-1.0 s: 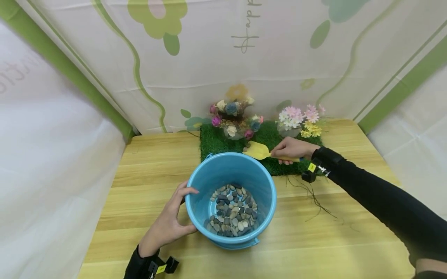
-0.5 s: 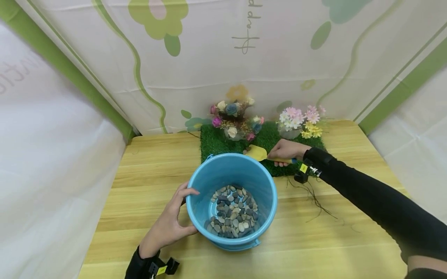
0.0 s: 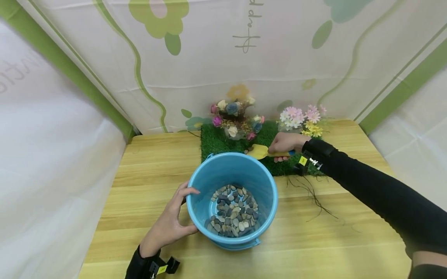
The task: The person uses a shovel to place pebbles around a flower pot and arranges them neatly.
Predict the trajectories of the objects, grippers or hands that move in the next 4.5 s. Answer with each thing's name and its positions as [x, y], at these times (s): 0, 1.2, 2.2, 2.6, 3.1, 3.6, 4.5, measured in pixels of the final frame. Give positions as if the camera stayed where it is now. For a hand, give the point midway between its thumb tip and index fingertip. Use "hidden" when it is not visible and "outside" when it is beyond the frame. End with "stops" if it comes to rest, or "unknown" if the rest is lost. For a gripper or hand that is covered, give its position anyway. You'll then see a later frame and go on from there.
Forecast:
small yellow shovel: [263, 153] [269, 140] [236, 171] [230, 183] [230, 188] [231, 187] [226, 190]
right hand: [271, 156] [285, 146] [253, 169] [245, 182] [240, 183] [238, 183] [235, 181]

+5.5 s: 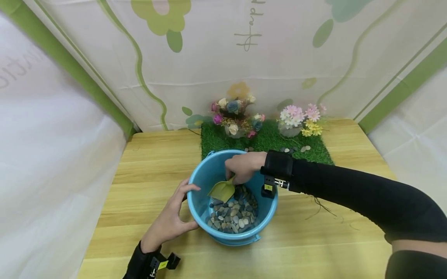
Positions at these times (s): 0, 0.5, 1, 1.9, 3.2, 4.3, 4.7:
small yellow shovel: [224, 190] [224, 197] [223, 202] [225, 207] [225, 206] [236, 163] [244, 137]
small bunch of gray and beige pebbles: hidden hidden hidden [215, 222] [213, 221] [216, 170] [226, 139]
right hand: [235, 185] [237, 190] [235, 196] [235, 197] [239, 191] [256, 156] [264, 137]

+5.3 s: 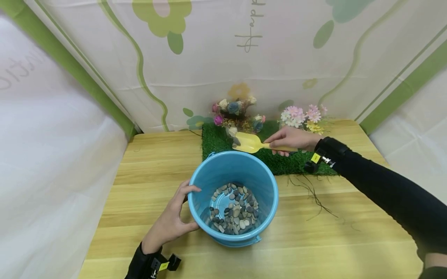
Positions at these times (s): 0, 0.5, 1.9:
right hand: [269, 145] [265, 152] [262, 153]

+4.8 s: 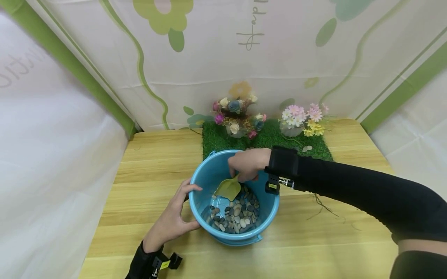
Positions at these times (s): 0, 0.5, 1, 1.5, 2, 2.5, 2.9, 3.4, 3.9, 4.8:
small yellow shovel: [230, 188] [229, 196] [227, 199] [226, 205] [225, 205] [226, 208] [226, 209] [227, 207] [228, 205] [233, 183]
dark gray oval pebble: hidden hidden hidden hidden hidden [223, 225] [224, 227] [222, 226] [221, 224] [220, 201]
right hand: [238, 184] [235, 189] [234, 193] [236, 196] [236, 197] [236, 197] [237, 196] [240, 191] [243, 187] [252, 171]

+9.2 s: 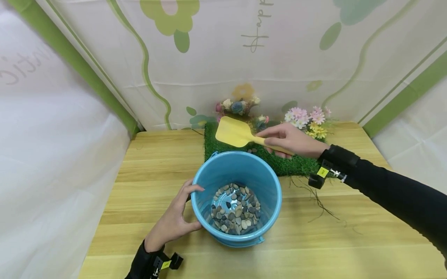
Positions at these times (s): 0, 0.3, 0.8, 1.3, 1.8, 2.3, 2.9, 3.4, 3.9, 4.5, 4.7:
small yellow shovel: [240, 134] [238, 149] [236, 177] [234, 191] [231, 195] [229, 197] [227, 204] [227, 206] [227, 208] stops
right hand: [261, 140] [261, 151] [250, 175] [249, 188] [244, 192] [240, 195] [241, 197] [238, 198] [240, 201] [241, 198] [243, 194]

